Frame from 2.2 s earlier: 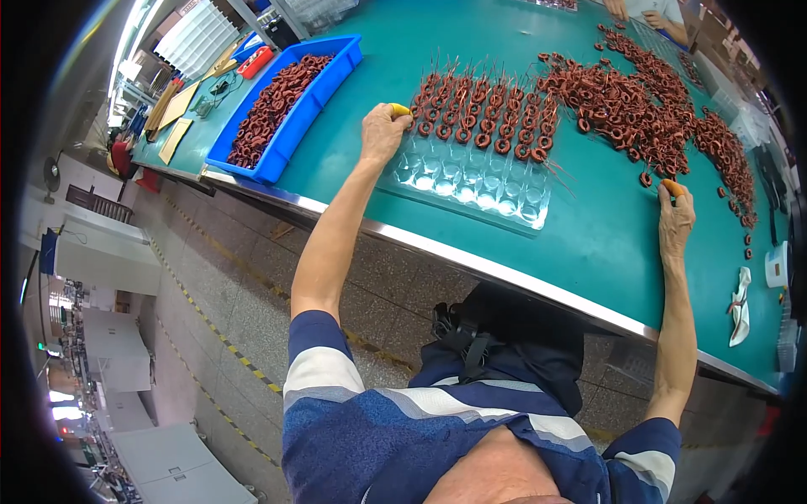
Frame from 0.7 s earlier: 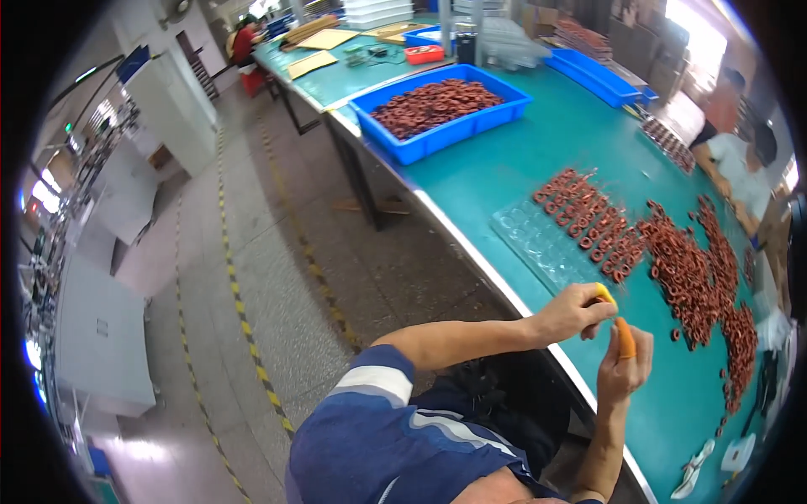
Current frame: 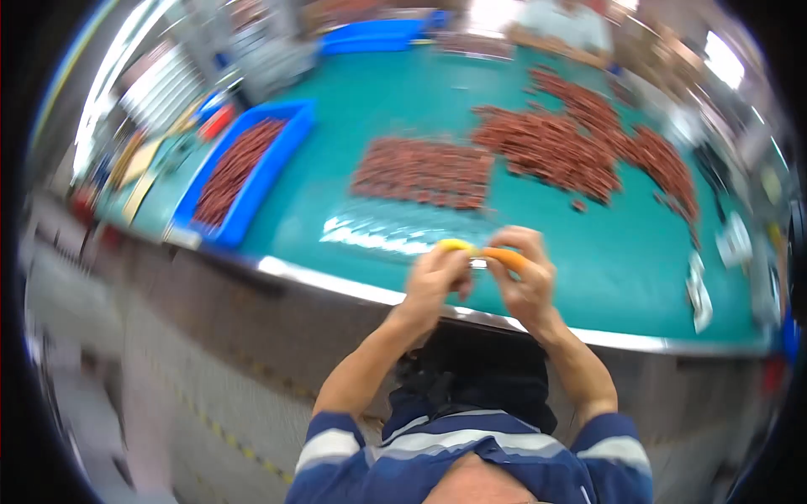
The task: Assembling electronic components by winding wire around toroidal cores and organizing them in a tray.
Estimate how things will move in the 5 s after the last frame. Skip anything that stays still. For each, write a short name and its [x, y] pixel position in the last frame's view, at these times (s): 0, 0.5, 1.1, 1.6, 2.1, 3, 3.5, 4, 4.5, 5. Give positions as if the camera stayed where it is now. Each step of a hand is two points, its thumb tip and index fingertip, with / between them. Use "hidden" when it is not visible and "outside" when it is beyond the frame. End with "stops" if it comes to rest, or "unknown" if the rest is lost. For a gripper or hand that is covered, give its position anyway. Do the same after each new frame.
copper-wound toroidal coil: [462, 258] [464, 260] [463, 252] [462, 265] [473, 274] [469, 282] [466, 267] [475, 276] [481, 274] [475, 287]
left hand: [464, 250]/[473, 256] [473, 257]/[477, 257] [467, 251]/[473, 240] [471, 270]/[474, 250] [472, 271]/[481, 272] [482, 286]/[485, 276] [479, 267]/[484, 265] [483, 278]/[484, 267] [489, 283]/[489, 265] [481, 303]/[484, 278]
right hand: [485, 262]/[487, 254] [501, 252]/[489, 255] [499, 258]/[486, 253] [503, 258]/[485, 260] [509, 259]/[503, 247] [509, 261]/[495, 270] [520, 252]/[507, 257] [503, 268]/[492, 277] [505, 263]/[499, 277] [499, 272]/[493, 284]

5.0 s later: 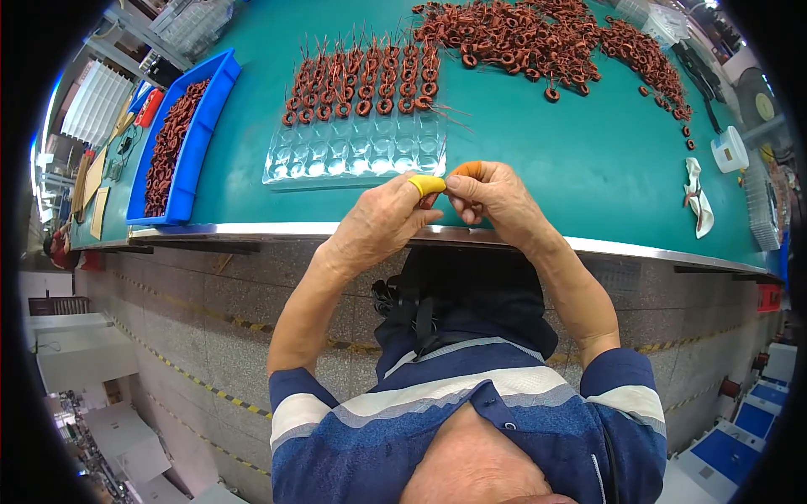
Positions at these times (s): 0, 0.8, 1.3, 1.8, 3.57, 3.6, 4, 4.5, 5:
copper-wound toroidal coil: [427, 198] [428, 199] [429, 180] [427, 181] [427, 188] [427, 188] [394, 171] [267, 135] [290, 127]
left hand: [438, 216]/[436, 186] [438, 216]/[430, 193] [435, 183]/[438, 165] [434, 180]/[445, 168] [443, 183]/[445, 180] [443, 183]/[445, 180] [407, 167]/[410, 158] [268, 123]/[272, 122] [290, 116]/[288, 115]
right hand: [452, 176]/[450, 191] [449, 186]/[449, 196] [455, 172]/[454, 181] [452, 172]/[450, 162] [458, 168]/[456, 180] [459, 169]/[456, 180] [457, 169]/[444, 181] [453, 181]/[445, 188] [452, 186]/[445, 193]

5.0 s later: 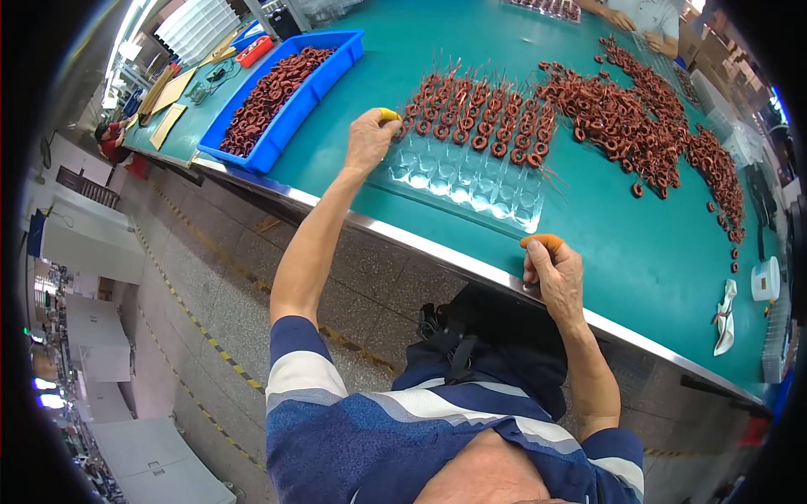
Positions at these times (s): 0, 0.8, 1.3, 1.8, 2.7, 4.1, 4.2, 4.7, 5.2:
copper-wound toroidal coil: [637, 190] [629, 187] [624, 185] [612, 188] [610, 188] [610, 189] [608, 189] [603, 195] [610, 187]
left hand: [400, 120]/[397, 118] [386, 130]/[384, 124] [386, 125]/[384, 122] [388, 130]/[388, 124] [512, 235]/[522, 199] [559, 218]/[565, 195] [579, 213]/[583, 189] [606, 208]/[606, 189] [604, 185]/[606, 186]
right hand: [533, 242]/[523, 247] [624, 184]/[636, 173] [618, 186]/[635, 182] [620, 181]/[623, 178] [620, 181]/[623, 177] [623, 183]/[623, 179] [622, 184]/[623, 179] [621, 186]/[619, 175] [616, 185]/[609, 180]

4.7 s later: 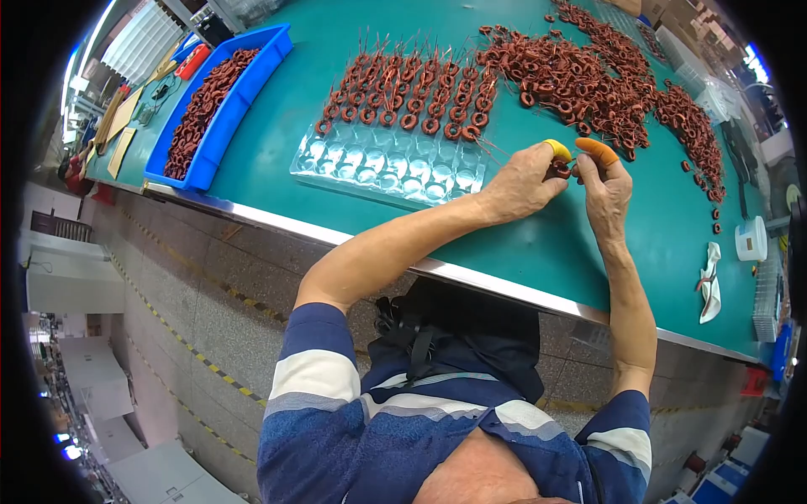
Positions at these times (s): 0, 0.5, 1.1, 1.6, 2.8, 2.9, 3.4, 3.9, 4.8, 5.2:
copper-wound toroidal coil: [559, 168] [561, 159] [530, 148] [545, 143] [537, 142] [536, 143] [539, 149] [535, 149] [535, 177] [529, 170]
left hand: [565, 180]/[564, 159] [560, 155]/[564, 156] [541, 156]/[546, 141] [554, 153]/[553, 142] [547, 145]/[548, 140] [545, 137]/[552, 152] [551, 151]/[558, 156] [547, 149]/[551, 153] [530, 192]/[536, 174] [542, 189]/[536, 162]
right hand: [581, 154]/[579, 142] [575, 154]/[567, 148] [563, 153]/[565, 157] [572, 151]/[572, 152] [584, 139]/[564, 149] [581, 139]/[568, 149] [569, 150]/[563, 159] [580, 142]/[570, 145] [552, 161]/[549, 174] [556, 165]/[555, 174]

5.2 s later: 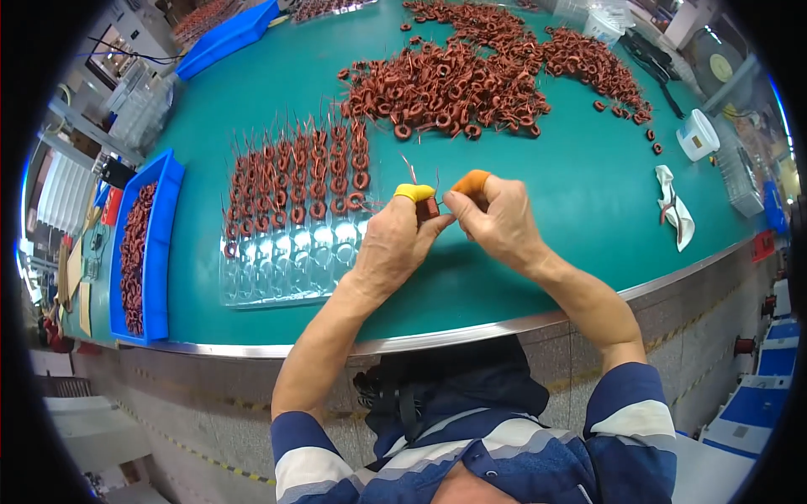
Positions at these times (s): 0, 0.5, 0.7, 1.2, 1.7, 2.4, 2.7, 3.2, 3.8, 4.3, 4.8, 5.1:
copper-wound toroidal coil: [427, 208] [424, 185] [424, 189] [423, 186] [424, 196] [430, 209] [378, 176] [214, 256] [225, 263] [226, 271] stops
copper-wound toroidal coil: hidden hidden hidden hidden hidden hidden hidden hidden hidden [511, 108] [520, 80] [425, 163]
small tangle of copper coils: hidden hidden hidden hidden hidden hidden hidden hidden hidden [522, 142] [541, 184] [482, 268]
left hand: [450, 220]/[432, 195] [432, 185]/[439, 170] [431, 186]/[441, 184] [434, 185]/[437, 182] [430, 193]/[440, 193] [432, 203]/[442, 206] [379, 174]/[385, 179] [218, 245]/[217, 239] [227, 254]/[223, 245] [200, 263]/[196, 252] [377, 189]/[373, 167] [443, 170]/[426, 140]
right hand: [453, 191]/[458, 198] [452, 168]/[444, 167] [460, 162]/[449, 170] [468, 152]/[467, 155] [453, 192]/[452, 157] [451, 205]/[461, 192] [476, 163]/[482, 143] [468, 159]/[469, 143] [494, 117]/[509, 90] [521, 107]/[514, 97] [519, 70]/[508, 62] [467, 115]/[449, 103]

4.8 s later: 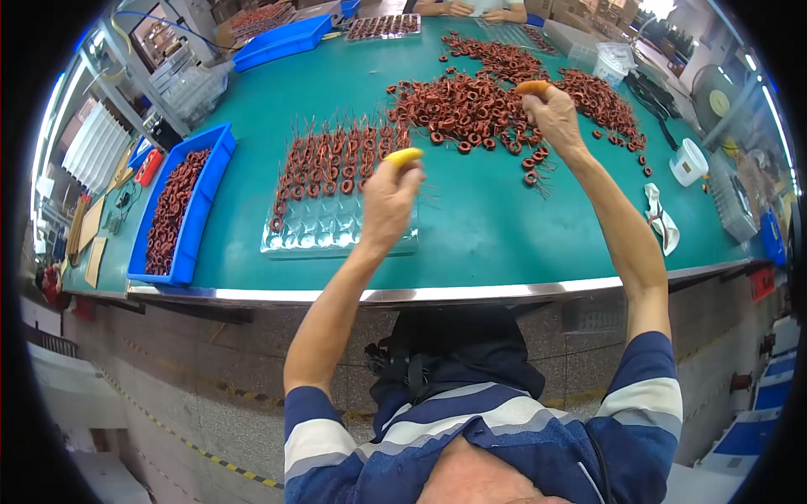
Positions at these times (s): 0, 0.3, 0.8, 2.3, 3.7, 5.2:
copper-wound toroidal coil: [527, 106] [455, 153] [449, 196] [404, 218] [391, 233] [432, 242]
small tangle of copper coils: [533, 164] [508, 175] stops
left hand: [419, 169]/[417, 154] [467, 159]/[457, 137] [462, 198]/[462, 210] [409, 214]/[415, 214] [404, 234]/[409, 224] [432, 268]/[427, 250]
right hand: [526, 98]/[519, 92] [487, 120]/[475, 113] [452, 176]/[452, 174] [434, 196]/[434, 201] [426, 226]/[426, 227] [443, 225]/[439, 235]

